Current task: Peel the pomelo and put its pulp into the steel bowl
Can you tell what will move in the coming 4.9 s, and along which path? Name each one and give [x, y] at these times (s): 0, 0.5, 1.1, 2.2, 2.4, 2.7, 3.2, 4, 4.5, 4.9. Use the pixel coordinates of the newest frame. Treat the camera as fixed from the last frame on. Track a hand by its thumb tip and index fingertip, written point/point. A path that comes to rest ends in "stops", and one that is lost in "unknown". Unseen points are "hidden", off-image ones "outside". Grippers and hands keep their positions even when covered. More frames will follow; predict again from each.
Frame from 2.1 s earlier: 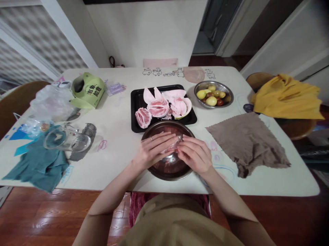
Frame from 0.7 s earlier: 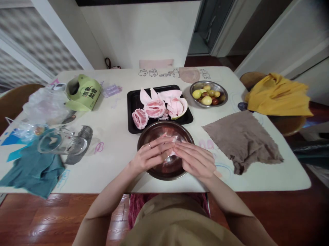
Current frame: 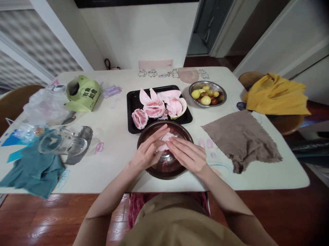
pink pomelo segment: [166, 142] [163, 141] [167, 142] [167, 144] [168, 145] [168, 145] [166, 146] [167, 148] [171, 151] [160, 139]
left hand: [166, 149]/[170, 143] [166, 145]/[171, 135] [167, 148]/[174, 140] [163, 149]/[173, 142] [163, 152]/[175, 146] [165, 151]/[171, 141] [163, 149]/[172, 139] [167, 155]/[175, 146] [170, 159]/[177, 152] [167, 142]/[164, 131]
right hand: [172, 150]/[166, 144] [172, 147]/[166, 140] [179, 147]/[170, 141] [174, 150]/[167, 148] [176, 151]/[168, 149] [177, 153]/[170, 150] [171, 153]/[164, 150] [180, 144]/[174, 144] [195, 126]/[190, 129] [177, 134]/[174, 133]

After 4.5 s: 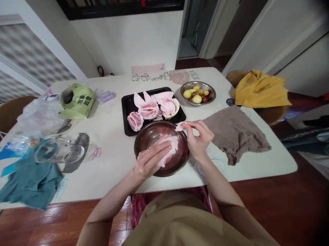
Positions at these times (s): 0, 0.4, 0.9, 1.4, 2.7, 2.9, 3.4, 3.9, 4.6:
pink pomelo segment: [167, 148] [155, 139] [154, 136] [157, 135] [148, 127] stops
small pale pomelo membrane scrap: hidden hidden hidden hidden [166, 129] [167, 132] [165, 121] [164, 109] [160, 111]
left hand: [166, 157]/[171, 148] [162, 140]/[158, 130] [160, 140]/[153, 128] [162, 141]/[157, 128] [146, 129]/[143, 119] stops
right hand: [187, 123]/[183, 126] [171, 132]/[168, 132] [169, 135]/[166, 128] [169, 138]/[165, 135] [174, 129]/[174, 135] [172, 134]/[175, 140] [166, 132]/[169, 138] [168, 108]/[166, 106] [165, 136]/[171, 142]

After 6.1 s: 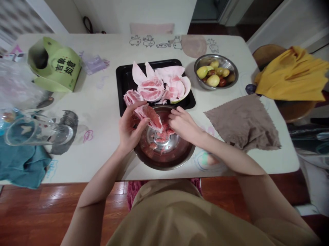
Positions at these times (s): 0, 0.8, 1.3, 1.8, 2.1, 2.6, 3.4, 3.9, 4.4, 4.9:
pink pomelo segment: [150, 117] [142, 109] [151, 118] [154, 122] stops
left hand: [150, 118]/[145, 104] [139, 114]/[133, 99] [153, 128]/[144, 110] [160, 140]/[153, 116] [159, 137]/[151, 114] [160, 142]/[153, 115] [160, 140]/[154, 116] [161, 137]/[155, 115] [161, 137]/[155, 114] [160, 135]/[153, 113]
right hand: [168, 123]/[172, 128] [179, 98]/[168, 100] [159, 129]/[154, 114] [164, 127]/[157, 116] [181, 140]/[172, 146] [179, 143]/[174, 147] [180, 145]/[177, 150] [178, 147]/[172, 151] [181, 142]/[172, 146] [178, 91]/[173, 91]

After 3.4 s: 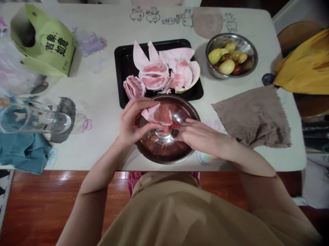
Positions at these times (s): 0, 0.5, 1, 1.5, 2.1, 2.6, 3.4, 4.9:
left hand: [163, 134]/[156, 107] [164, 131]/[158, 106] [163, 131]/[157, 105] [162, 129]/[155, 103] [161, 128]/[155, 103] [161, 132]/[154, 102] [162, 133]/[154, 103] [161, 123]/[154, 102]
right hand: [183, 139]/[179, 144] [181, 140]/[173, 144] [185, 136]/[175, 140] [185, 78]/[180, 77] [188, 88]/[174, 83] [176, 145]/[164, 141] [176, 142]/[166, 140] [171, 111]/[165, 99]

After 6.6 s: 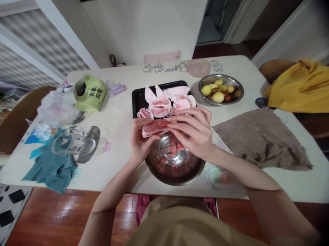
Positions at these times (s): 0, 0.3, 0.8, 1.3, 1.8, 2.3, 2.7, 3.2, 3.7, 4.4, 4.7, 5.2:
pink pomelo segment: [156, 128] [158, 105] [162, 99] [163, 101] [163, 101] [163, 101] [163, 101] [162, 101] [162, 102] [164, 102] [166, 115] [168, 129]
left hand: [162, 138]/[152, 123] [163, 110]/[152, 99] [168, 106]/[158, 94] [169, 108]/[159, 98] [169, 108]/[159, 99] [168, 108]/[161, 98] [168, 108]/[162, 99] [167, 108]/[160, 99] [167, 108]/[161, 99] [168, 108]/[161, 96] [171, 120]/[165, 108] [172, 136]/[172, 125]
right hand: [171, 127]/[168, 129] [173, 107]/[169, 109] [171, 104]/[166, 105] [172, 100]/[169, 101] [173, 101]/[170, 103] [171, 107]/[168, 107] [171, 106]/[168, 106] [172, 104]/[167, 104] [173, 100]/[170, 98] [172, 104]/[168, 97] [174, 116]/[166, 107] [179, 131]/[172, 121]

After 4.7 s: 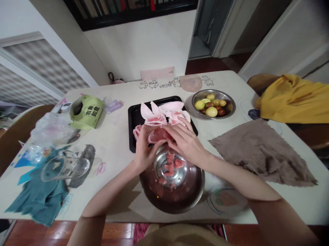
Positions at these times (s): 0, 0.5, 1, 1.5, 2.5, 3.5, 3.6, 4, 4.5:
pink pomelo segment: [159, 135] [162, 152] [163, 159] [163, 160] [161, 167] [160, 161] [160, 161] [160, 159] [156, 158]
left hand: [165, 140]/[158, 129] [166, 159]/[165, 149] [167, 166]/[166, 155] [163, 168]/[167, 166] [164, 172]/[166, 168] [160, 169]/[160, 166] [161, 168]/[160, 166] [161, 168]/[159, 166] [156, 165]/[151, 160]
right hand: [168, 136]/[160, 127] [173, 154]/[165, 144] [175, 158]/[166, 153] [175, 166]/[167, 161] [177, 168]/[168, 163] [177, 162]/[173, 160] [178, 161]/[173, 159] [181, 158]/[176, 158] [178, 157]/[176, 155]

